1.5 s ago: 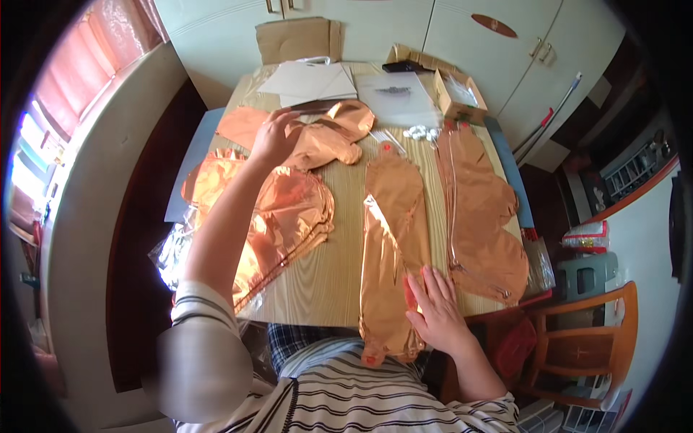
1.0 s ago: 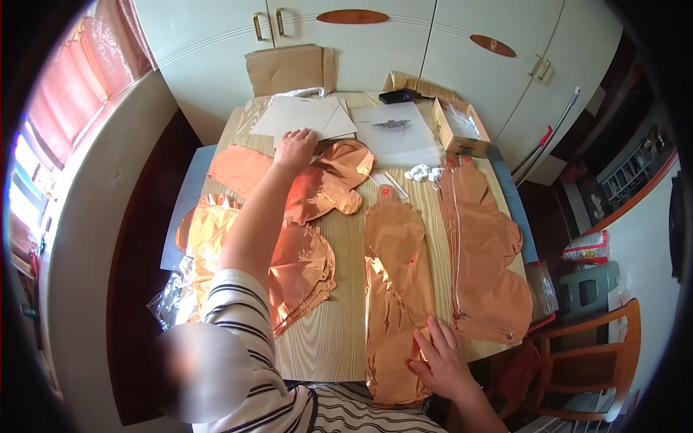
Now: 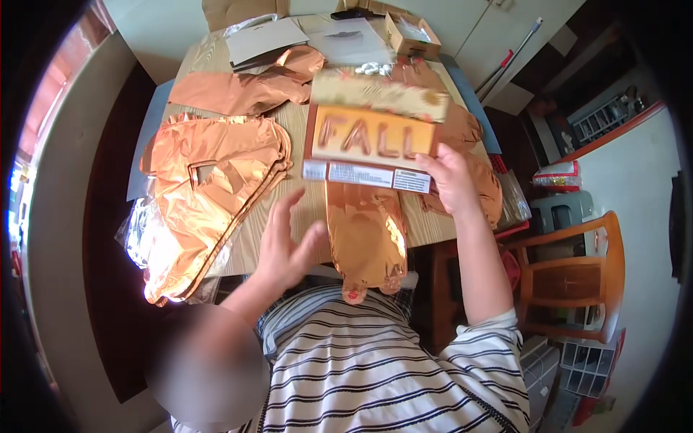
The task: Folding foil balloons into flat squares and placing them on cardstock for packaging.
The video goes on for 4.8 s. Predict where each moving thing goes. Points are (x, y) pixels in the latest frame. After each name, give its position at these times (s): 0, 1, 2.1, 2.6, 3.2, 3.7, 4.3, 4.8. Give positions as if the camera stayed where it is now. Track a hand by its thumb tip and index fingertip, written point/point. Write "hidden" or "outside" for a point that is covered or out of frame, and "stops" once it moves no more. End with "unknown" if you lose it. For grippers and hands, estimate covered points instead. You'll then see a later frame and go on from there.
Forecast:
folded copper foil balloon bundle: (366, 222) (370, 266) (365, 252) (364, 212) (362, 154) (347, 208) (340, 205) (337, 194)
FALL printed card with grey back: (374, 132) (364, 201) (360, 207) (322, 219) (410, 153) (355, 228) (353, 220) (351, 213)
left hand: (322, 226)/(297, 191) (324, 266)/(336, 230) (331, 251)/(331, 250) (333, 264)/(327, 265) (389, 231)/(417, 212) (336, 285)/(351, 266) (325, 271)/(342, 253) (352, 266)/(357, 246)
right hand: (417, 152)/(410, 145) (403, 265)/(397, 256) (405, 244)/(412, 242) (382, 261)/(380, 248) (405, 224)/(404, 217) (376, 260)/(359, 264) (384, 249)/(380, 240) (380, 242)/(376, 229)

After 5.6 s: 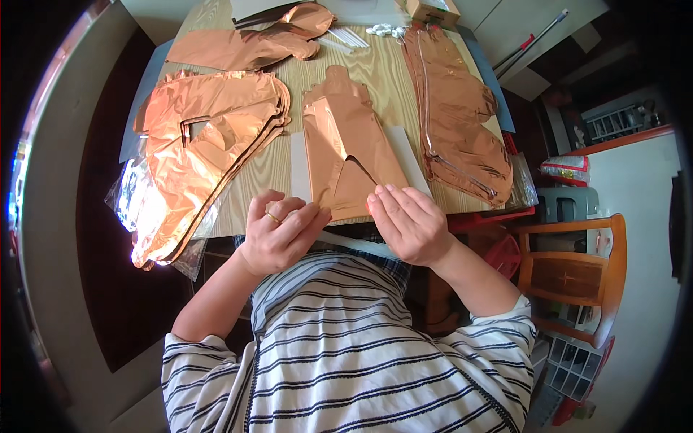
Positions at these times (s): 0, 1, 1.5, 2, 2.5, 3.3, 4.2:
folded copper foil balloon bundle: (346, 149) (348, 146) (341, 146) (347, 151) (346, 151) (345, 154) (338, 164)
left hand: (318, 221)/(325, 211) (313, 228)/(324, 210) (314, 231)/(323, 217) (319, 235)/(326, 221) (323, 237)/(329, 225) (316, 235)/(323, 225) (319, 242)/(329, 218)
right hand: (381, 211)/(378, 196) (378, 211)/(374, 193) (377, 212)/(370, 192) (357, 231)/(350, 215) (368, 225)/(361, 206) (411, 204)/(409, 190) (411, 228)/(409, 232)

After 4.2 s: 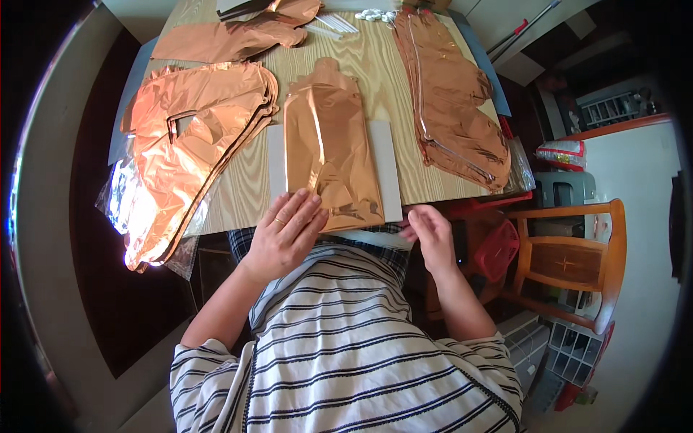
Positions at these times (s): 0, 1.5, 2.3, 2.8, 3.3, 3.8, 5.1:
folded copper foil balloon bundle: (330, 152) (325, 131) (331, 136) (341, 136) (338, 124) stops
left hand: (313, 233)/(323, 208) (332, 207)/(338, 175) (330, 209)/(342, 180) (340, 219)/(364, 190) (338, 208)/(370, 182) (337, 211)/(366, 194) (339, 226)/(350, 180)
right hand: (408, 215)/(406, 219) (394, 197)/(388, 199) (404, 193)/(398, 189) (380, 165)/(379, 176) (375, 146)/(374, 151) (376, 149)/(383, 149) (358, 234)/(372, 178)

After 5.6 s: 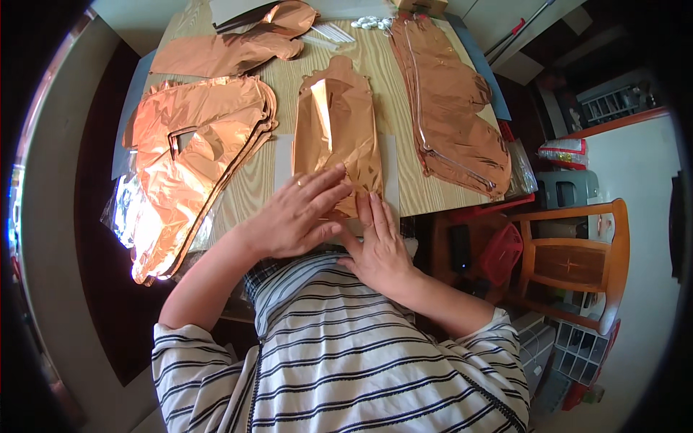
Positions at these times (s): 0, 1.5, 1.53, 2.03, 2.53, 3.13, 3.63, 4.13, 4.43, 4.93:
folded copper foil balloon bundle: (337, 135) (335, 141) (336, 141) (336, 143) (338, 144) (344, 158) (336, 178) (350, 217) (347, 220) (345, 250)
FALL printed card with grey back: (337, 184) (337, 184) (337, 184) (337, 184) (334, 184) (342, 205) (338, 227) (348, 263) (345, 270) (345, 283)
left hand: (339, 227)/(348, 181) (294, 225)/(302, 204) (295, 225)/(301, 205) (295, 231)/(299, 216) (296, 162)/(301, 144) (307, 214)/(306, 171) (303, 198)/(272, 147) (310, 241)/(282, 170) (301, 239)/(278, 175) (291, 249)/(297, 233)
right hand: (341, 263)/(334, 216) (344, 256)/(335, 211) (344, 256)/(335, 211) (339, 253)/(336, 209) (336, 258)/(334, 212) (343, 243)/(336, 218) (338, 261)/(330, 238) (397, 227)/(412, 187) (389, 237)/(385, 208) (398, 250)/(391, 227)

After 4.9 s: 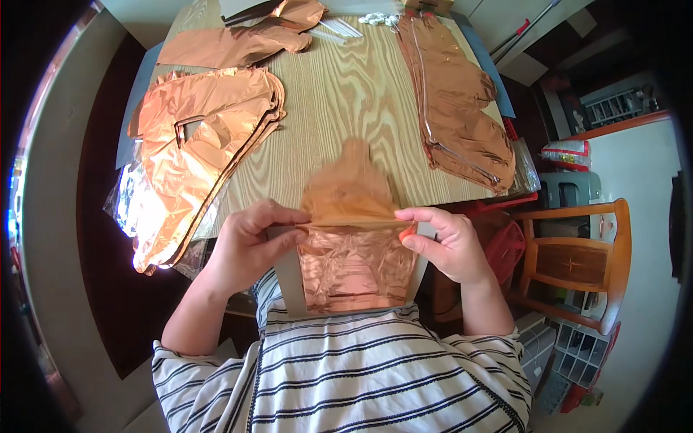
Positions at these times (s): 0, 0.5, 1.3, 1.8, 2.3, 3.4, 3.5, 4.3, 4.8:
folded copper foil balloon bundle: (352, 238) (355, 286) (355, 198) (350, 206) (352, 200) (349, 182) stops
FALL printed card with grey back: (352, 271) (353, 294) (347, 210) (348, 215) (348, 216) (339, 195) stops
left hand: (298, 236)/(304, 220) (290, 254)/(282, 253) (349, 174)/(348, 148) (336, 161)/(336, 154) (340, 149)/(331, 153) (339, 174)/(336, 144) (340, 174)/(336, 145) (353, 212)/(346, 143) (351, 218)/(351, 146)
right hand: (405, 240)/(398, 216) (412, 254)/(413, 240) (407, 215)/(427, 205) (395, 236)/(391, 234) (410, 228)/(405, 223) (393, 180)/(392, 198) (389, 176)/(389, 192) (379, 162)/(379, 166) (376, 156)/(380, 160)

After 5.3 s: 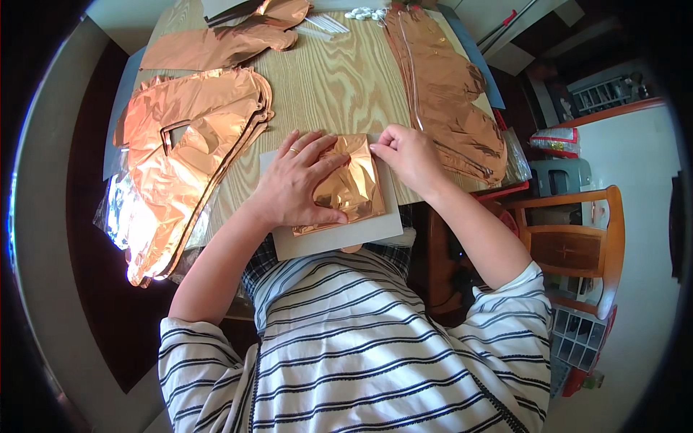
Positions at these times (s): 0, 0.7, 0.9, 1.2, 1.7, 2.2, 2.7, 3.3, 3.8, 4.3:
folded copper foil balloon bundle: (346, 182) (344, 181) (330, 184) stops
left hand: (344, 220)/(346, 154) (337, 203)/(332, 156) (286, 214)/(278, 186) (293, 238)/(286, 206) (297, 232)/(288, 199) (277, 221)/(272, 197) (282, 209)/(284, 202) (292, 217)/(292, 213) (298, 220)/(294, 222) (296, 235)/(290, 221)
right hand: (375, 147)/(383, 146) (399, 211)/(400, 213) (394, 208)/(391, 204) (383, 204)/(379, 199) (371, 227)/(371, 224) (380, 201)/(377, 209) (381, 201)/(377, 208) (378, 203)/(377, 211) (380, 199)/(378, 208) (381, 199)/(381, 204)

